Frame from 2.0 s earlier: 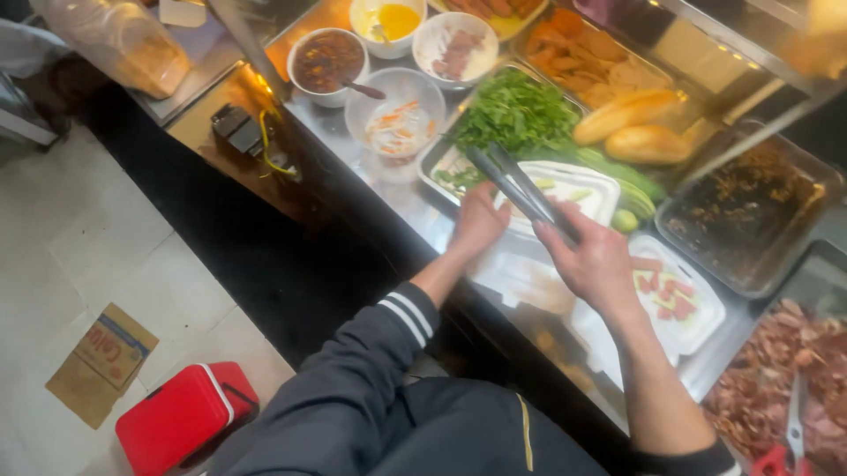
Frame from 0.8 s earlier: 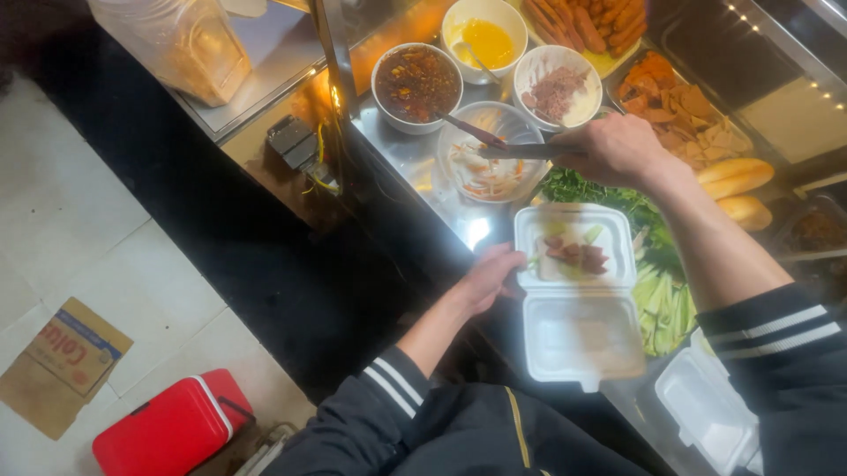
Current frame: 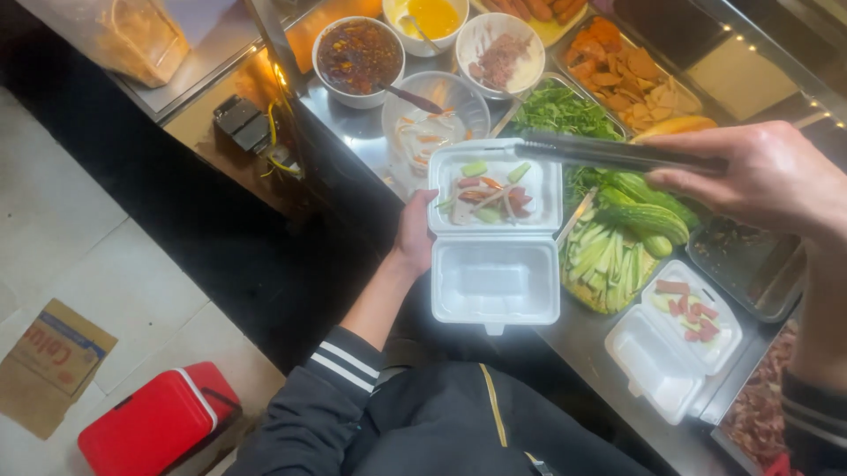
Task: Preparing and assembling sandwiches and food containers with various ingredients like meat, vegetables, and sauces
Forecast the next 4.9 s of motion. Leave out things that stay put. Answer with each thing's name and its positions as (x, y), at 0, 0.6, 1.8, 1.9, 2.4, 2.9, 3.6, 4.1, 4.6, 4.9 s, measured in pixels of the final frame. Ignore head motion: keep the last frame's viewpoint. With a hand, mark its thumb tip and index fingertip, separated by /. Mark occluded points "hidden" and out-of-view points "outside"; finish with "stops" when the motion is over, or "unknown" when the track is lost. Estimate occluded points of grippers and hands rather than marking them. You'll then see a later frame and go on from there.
metal tongs: (619, 155) (444, 122) (535, 125) (596, 153) (777, 364) (824, 126) outside outside (630, 38) (633, 61)
white foam clamshell box: (495, 234) (366, 230) (377, 166) (417, 175) (599, 281) (568, 146) outside (523, 2) (506, 44) (513, 76)
left hand: (437, 192)/(465, 187) (309, 190)/(338, 191) (329, 111)/(364, 110) (375, 116)/(409, 118) (578, 214)/(610, 229) (507, 55)/(554, 61) outside outside outside (499, 18)/(496, 1)
right hand: (651, 188)/(633, 146) (455, 132)/(451, 114) (561, 156)/(565, 137) (624, 193)/(628, 169) (789, 395)/(799, 376) (840, 201)/outside outside outside (643, 73)/(666, 40) (635, 96)/(659, 65)

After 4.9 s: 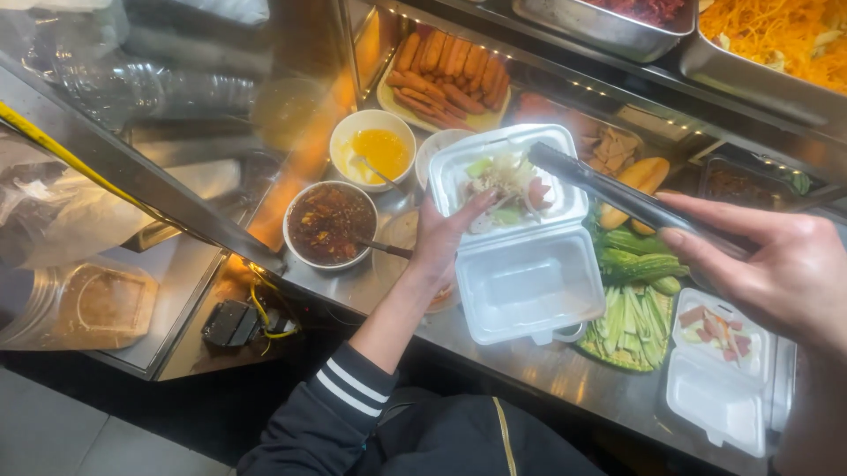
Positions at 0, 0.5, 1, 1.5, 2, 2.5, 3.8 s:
metal tongs: (635, 202) (632, 221) (646, 96) outside (604, 169) (666, 294) (804, 364)
white foam clamshell box: (519, 234) (508, 237) (485, 205) (465, 178) (497, 184) (562, 217) (537, 293)
left hand: (493, 196)/(467, 160) (474, 198)/(455, 172) (429, 151)/(415, 135) (404, 120)/(400, 108) (450, 127)/(432, 115) (494, 159)/(496, 153) (517, 231)/(502, 229)
right hand: (659, 243)/(659, 197) (659, 268)/(659, 225) (675, 136)/(681, 84) outside (621, 217)/(628, 167) (698, 331)/(677, 276) (771, 382)/(801, 390)

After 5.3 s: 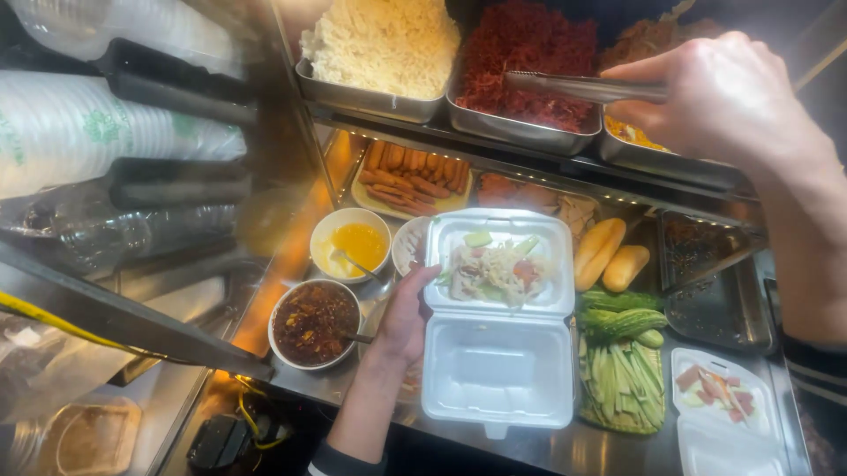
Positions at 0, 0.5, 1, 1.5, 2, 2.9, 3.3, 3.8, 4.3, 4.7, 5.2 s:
metal tongs: (589, 89) (558, 107) (624, 213) (702, 256) (768, 118) (776, 141) (747, 145) (800, 129) (743, 302) (717, 402) (835, 438)
white foam clamshell box: (499, 317) (510, 268) (523, 268) (591, 283) (659, 299) (697, 288) (690, 288) (665, 289) (622, 294) (625, 351) (602, 389)
left hand: (441, 267)/(459, 257) (455, 232)/(485, 227) (453, 220)/(491, 215) (497, 228)/(542, 227) (532, 232)/(579, 232) (559, 216)/(607, 218) (560, 216)/(606, 219) (559, 218)/(605, 222) (545, 237)/(593, 244) (520, 291)/(555, 302) (501, 312)/(490, 316)
right hand: (617, 104)/(604, 71) (586, 124)/(580, 86) (670, 241)/(649, 196) (750, 290)/(732, 230) (798, 142)/(795, 106) (813, 169)/(817, 132) (783, 171)/(791, 132) (830, 154)/(839, 120) (793, 349)/(788, 300) (742, 459)/(740, 405) outside

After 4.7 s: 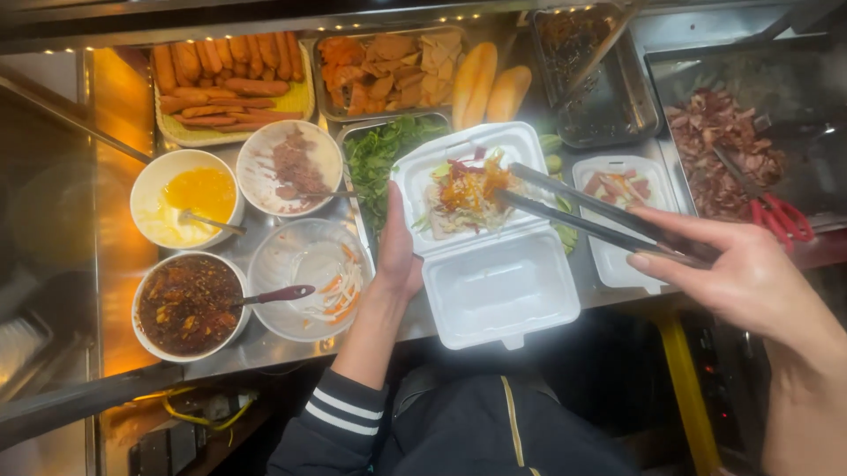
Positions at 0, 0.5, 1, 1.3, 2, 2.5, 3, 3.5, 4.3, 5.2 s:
metal tongs: (609, 222) (717, 193) (688, 184) (734, 183) outside outside outside outside outside outside
white foam clamshell box: (484, 237) (521, 249) (440, 334) stops
white foam clamshell box: (630, 222) (630, 222) (625, 237) (677, 256) (422, 245) (375, 174) (379, 159) (365, 167) (464, 163) (489, 165)
left hand: (392, 185)/(439, 177) (396, 206)/(392, 213) (422, 227)/(408, 223) (625, 225)/(589, 216) (288, 226)/(326, 190) (229, 141)/(284, 114) (229, 128)/(284, 104) (201, 125)/(257, 96) (326, 82)/(397, 67) (360, 81)/(436, 68)
right hand: (637, 269)/(630, 215) (705, 235)/(717, 227) (660, 236)/(675, 226) (703, 246)/(711, 235) outside outside outside outside outside outside

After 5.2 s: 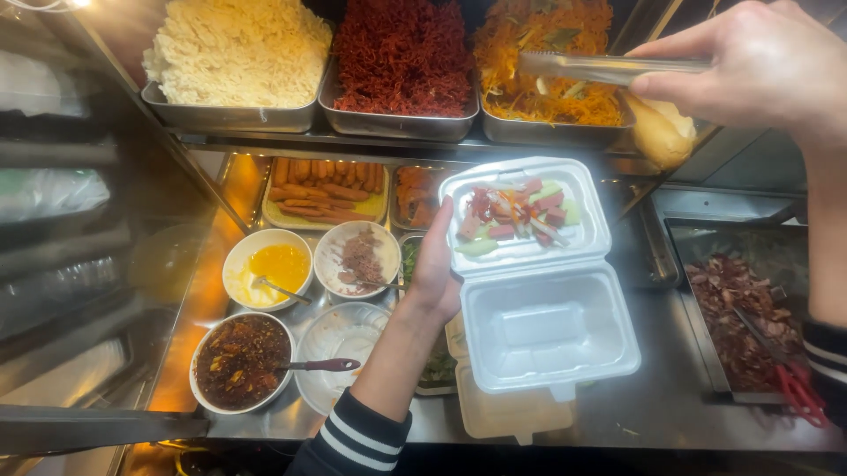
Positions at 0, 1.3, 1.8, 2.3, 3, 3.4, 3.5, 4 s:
metal tongs: (611, 69) (671, 296) (603, 92) (613, 98) (646, 123) (634, 291) (672, 303) (761, 308)
white foam clamshell box: (537, 272) (540, 309) (535, 289) (526, 279) (526, 271) (550, 304) (569, 313) (667, 335)
left hand: (452, 197)/(506, 197) (465, 231)/(520, 234) (453, 211)/(509, 210) (445, 207)/(499, 206) (445, 203)/(498, 201) (472, 227)/(519, 226) (495, 240)/(535, 238) (613, 277)/(608, 265)
right hand: (640, 81)/(639, 55) (705, 332)/(699, 276) (628, 109)/(627, 76) (632, 122)/(640, 96) (677, 167)/(674, 130) (673, 330)/(659, 288) (709, 342)/(692, 299) (809, 351)/(784, 313)

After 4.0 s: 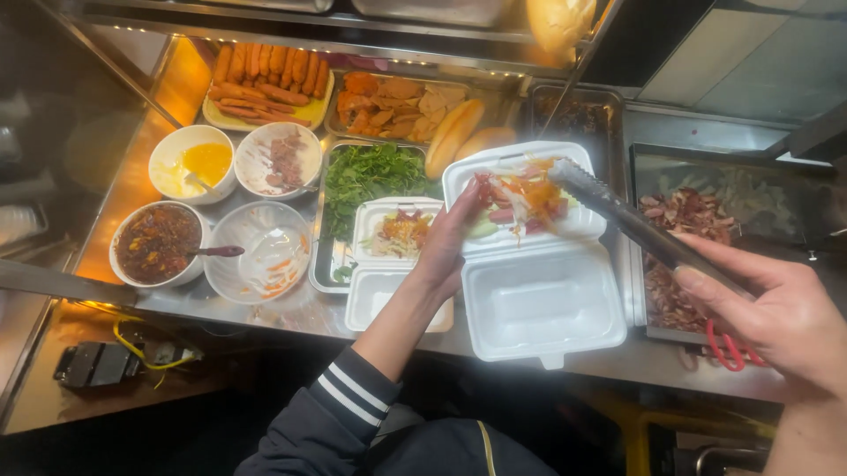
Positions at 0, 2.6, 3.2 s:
metal tongs: (648, 231) hidden (200, 306)
white foam clamshell box: (535, 250) (70, 304) (134, 397)
left hand: (480, 182)/(494, 174) (45, 298)/(93, 281) (96, 300)/(142, 294)

